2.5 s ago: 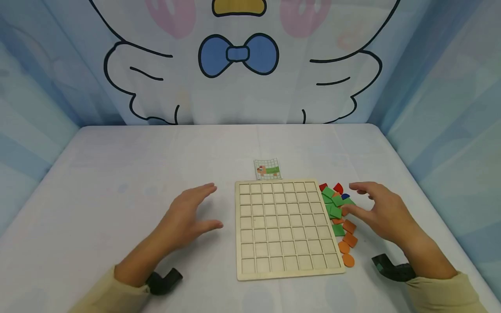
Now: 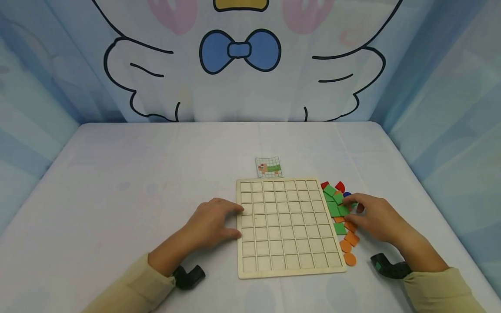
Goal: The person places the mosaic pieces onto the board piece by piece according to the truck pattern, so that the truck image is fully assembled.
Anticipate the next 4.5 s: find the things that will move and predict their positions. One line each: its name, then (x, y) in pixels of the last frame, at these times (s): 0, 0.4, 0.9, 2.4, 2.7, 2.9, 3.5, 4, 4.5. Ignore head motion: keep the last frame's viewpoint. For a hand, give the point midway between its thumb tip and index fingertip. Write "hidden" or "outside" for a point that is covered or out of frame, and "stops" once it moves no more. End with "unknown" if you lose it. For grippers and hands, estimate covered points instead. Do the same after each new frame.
green square tile: (343, 210) (343, 210) (337, 214) (326, 231) stops
right hand: (343, 210) (343, 211) (338, 215) (326, 230) (326, 229) (326, 228) (342, 205) (339, 201) (339, 200)

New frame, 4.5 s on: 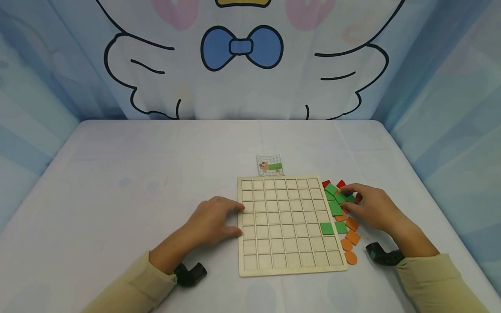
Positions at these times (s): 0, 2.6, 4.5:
green square tile: (341, 197) (341, 198) (323, 214)
right hand: (340, 199) (340, 197) (321, 213)

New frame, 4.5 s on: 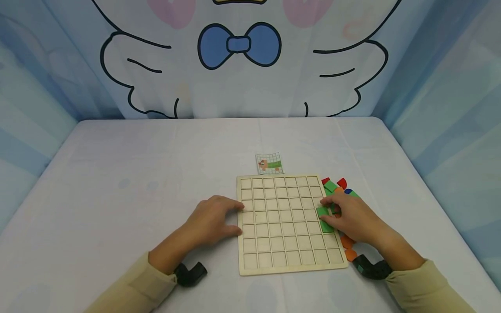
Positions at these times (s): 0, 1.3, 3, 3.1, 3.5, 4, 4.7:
green square tile: (331, 186) (331, 186) (330, 185) (330, 185) (331, 185) (325, 191) (317, 201)
right hand: (321, 211) (331, 196) (331, 186) (331, 185) (332, 185) (328, 192) (318, 200)

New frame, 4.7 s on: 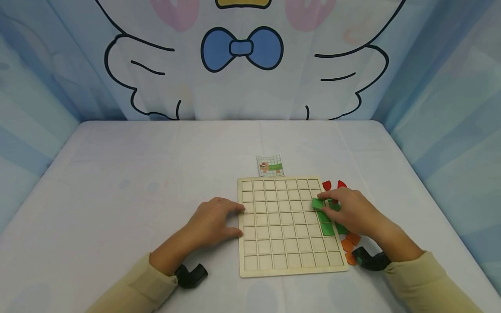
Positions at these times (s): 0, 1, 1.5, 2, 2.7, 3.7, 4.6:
green square tile: (318, 204) (312, 215) stops
right hand: (318, 203) (316, 212) (316, 214) (315, 216) (312, 215) (311, 216) (343, 199)

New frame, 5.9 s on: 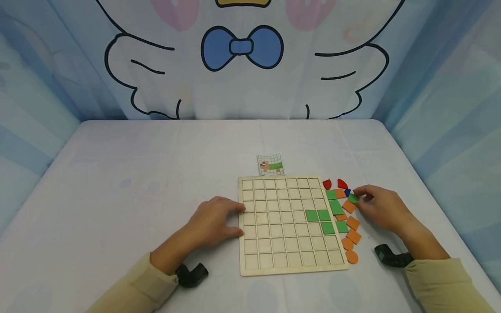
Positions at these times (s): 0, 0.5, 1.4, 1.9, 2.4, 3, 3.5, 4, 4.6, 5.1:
green square tile: (353, 199) (354, 198) (340, 203) (325, 215) (318, 222) (316, 226) stops
right hand: (355, 198) (354, 199) (340, 203) (325, 216) (319, 221) (317, 226) (316, 227) (316, 226) (317, 224) (332, 206)

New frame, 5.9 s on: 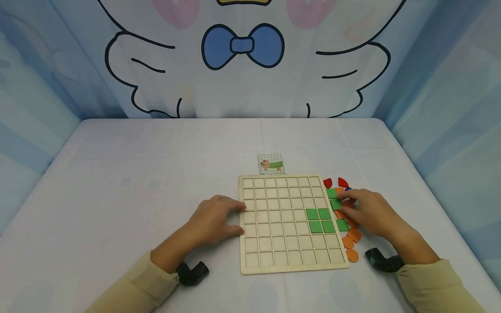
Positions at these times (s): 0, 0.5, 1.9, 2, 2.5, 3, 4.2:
green square tile: (336, 204) (336, 203) (311, 213) (309, 214) (303, 215) (301, 215) (299, 214)
right hand: (339, 204) (338, 204) (313, 213) (312, 213) (307, 215) (305, 215) (302, 213)

